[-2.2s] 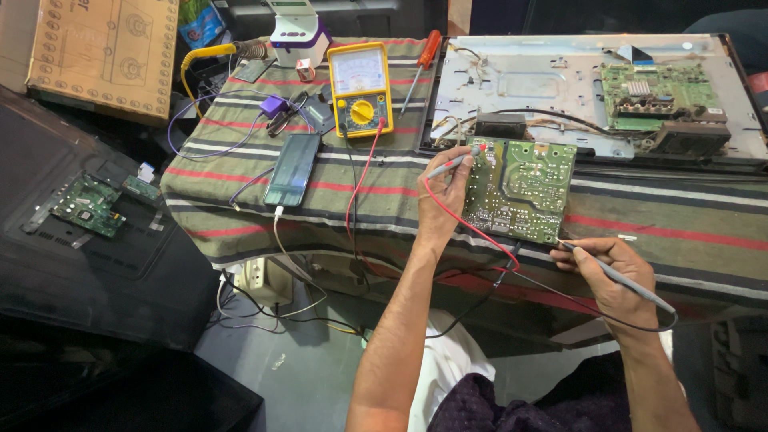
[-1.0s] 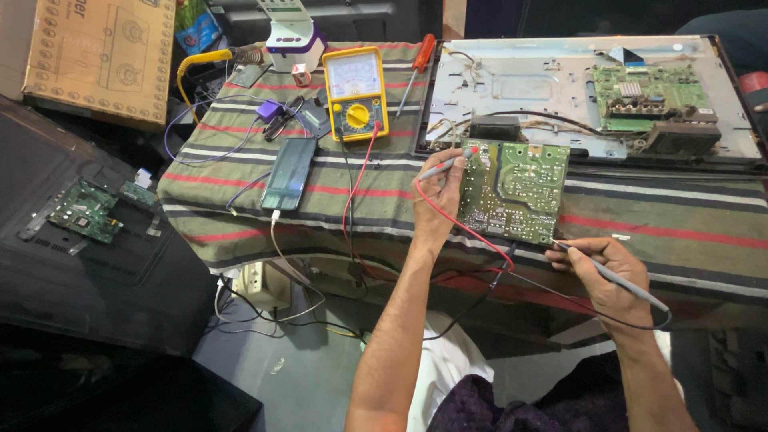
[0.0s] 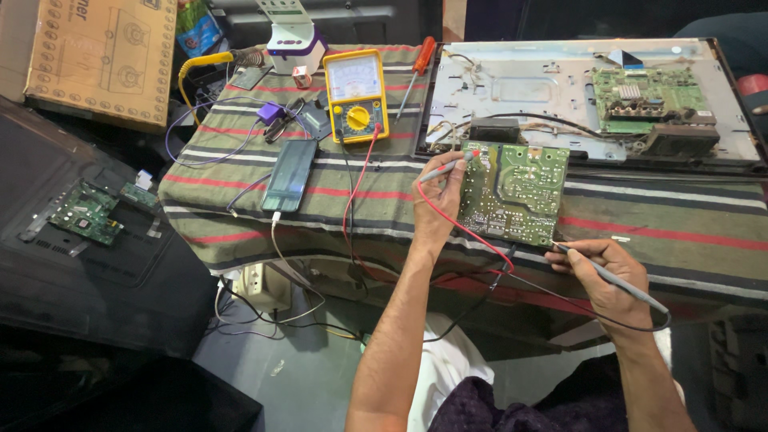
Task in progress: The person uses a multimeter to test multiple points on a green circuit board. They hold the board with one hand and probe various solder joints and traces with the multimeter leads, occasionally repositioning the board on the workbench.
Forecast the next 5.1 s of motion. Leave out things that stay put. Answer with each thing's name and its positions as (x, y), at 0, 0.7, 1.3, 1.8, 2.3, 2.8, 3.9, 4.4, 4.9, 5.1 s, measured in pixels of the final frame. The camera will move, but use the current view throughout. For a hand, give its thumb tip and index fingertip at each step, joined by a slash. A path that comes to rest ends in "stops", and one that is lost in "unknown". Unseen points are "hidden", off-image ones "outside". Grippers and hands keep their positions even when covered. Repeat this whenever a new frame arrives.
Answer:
grey multimeter probe with red tip and red lead: (448, 167) (449, 167) (449, 168) (462, 171) (473, 175) (480, 180) (469, 202) (459, 227) (459, 223) (452, 221)
left hand: (462, 163)/(464, 156) (462, 164)/(463, 158) (464, 163)/(466, 156) (477, 168)/(474, 157) (487, 171)/(486, 156) (487, 178)/(491, 159) (485, 194)/(485, 188) (476, 219)/(473, 211) (473, 216)/(470, 206) (464, 214)/(463, 203)

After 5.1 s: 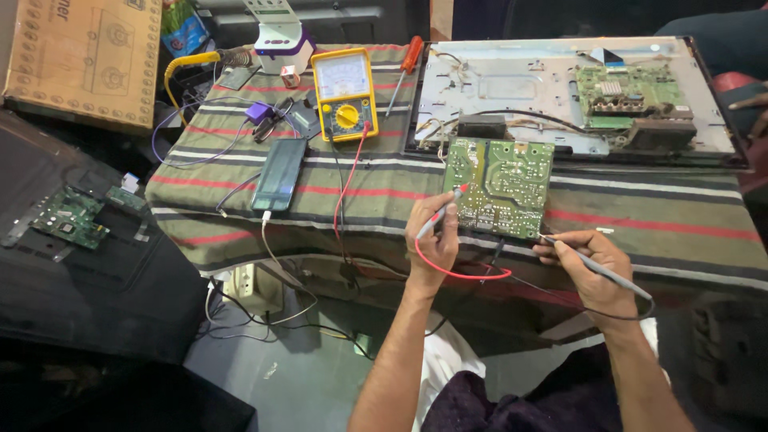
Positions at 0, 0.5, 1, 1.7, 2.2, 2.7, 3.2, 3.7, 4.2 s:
grey multimeter probe with red tip and red lead: (440, 212) (430, 210) (429, 207) (414, 183) (419, 183) stops
grey multimeter probe with black lead: (596, 266) (582, 259) (575, 256) stops
left hand: (452, 205)/(450, 194) (443, 201)/(439, 192) (440, 198)/(437, 188) (422, 175)/(428, 174) (426, 174)/(433, 178) stops
right hand: (562, 244)/(555, 239) (551, 238)/(544, 234) (545, 235)/(538, 232) stops

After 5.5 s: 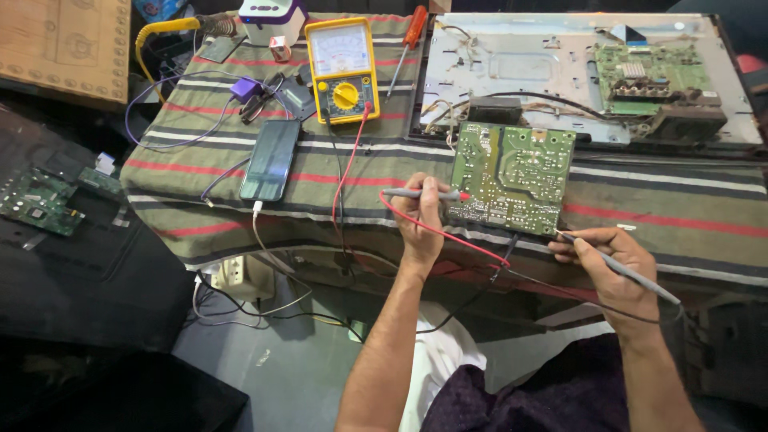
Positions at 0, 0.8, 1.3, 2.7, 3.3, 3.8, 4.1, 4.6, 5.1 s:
grey multimeter probe with red tip and red lead: (426, 194) (418, 236) (431, 233) (452, 245) (476, 245) stops
left hand: (429, 182)/(442, 193) (427, 229)/(428, 219) (443, 229)/(440, 214) (460, 245)/(460, 231) (484, 250)/(488, 231) (494, 245)/(496, 222) (493, 245)/(496, 222) (489, 246)/(494, 229) (488, 248)/(492, 231)

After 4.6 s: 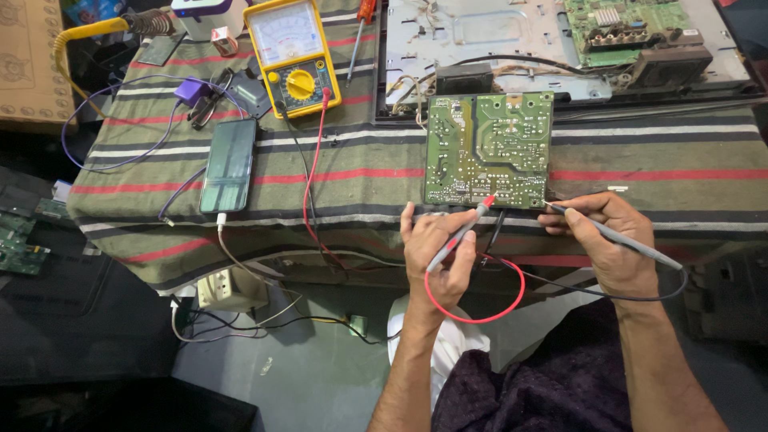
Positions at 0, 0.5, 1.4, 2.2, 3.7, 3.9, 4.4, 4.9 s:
grey multimeter probe with red tip and red lead: (461, 233) (460, 235) (444, 241) (445, 241) (451, 241) (448, 242) (449, 242) (465, 237)
left hand: (471, 236)/(473, 217) (470, 238)/(472, 219) (456, 243)/(458, 222) (459, 244)/(461, 224) (464, 243)/(468, 225) (460, 244)/(462, 226) (461, 244)/(464, 225) (474, 239)/(479, 220)

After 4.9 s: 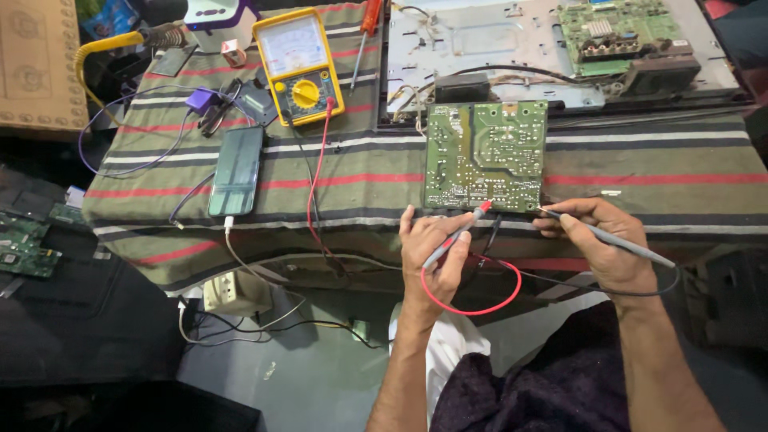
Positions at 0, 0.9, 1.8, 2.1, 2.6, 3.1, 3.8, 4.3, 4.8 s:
grey multimeter probe with red tip and red lead: (457, 235) (442, 241) (443, 242) (444, 241) (452, 238) (443, 241) (442, 241) (443, 241) (452, 237)
left hand: (466, 237)/(470, 219) (452, 245)/(454, 226) (455, 245)/(457, 226) (456, 243)/(459, 225) (463, 239)/(465, 223) (454, 243)/(457, 225) (455, 243)/(457, 225) (455, 244)/(457, 225) (462, 238)/(466, 221)

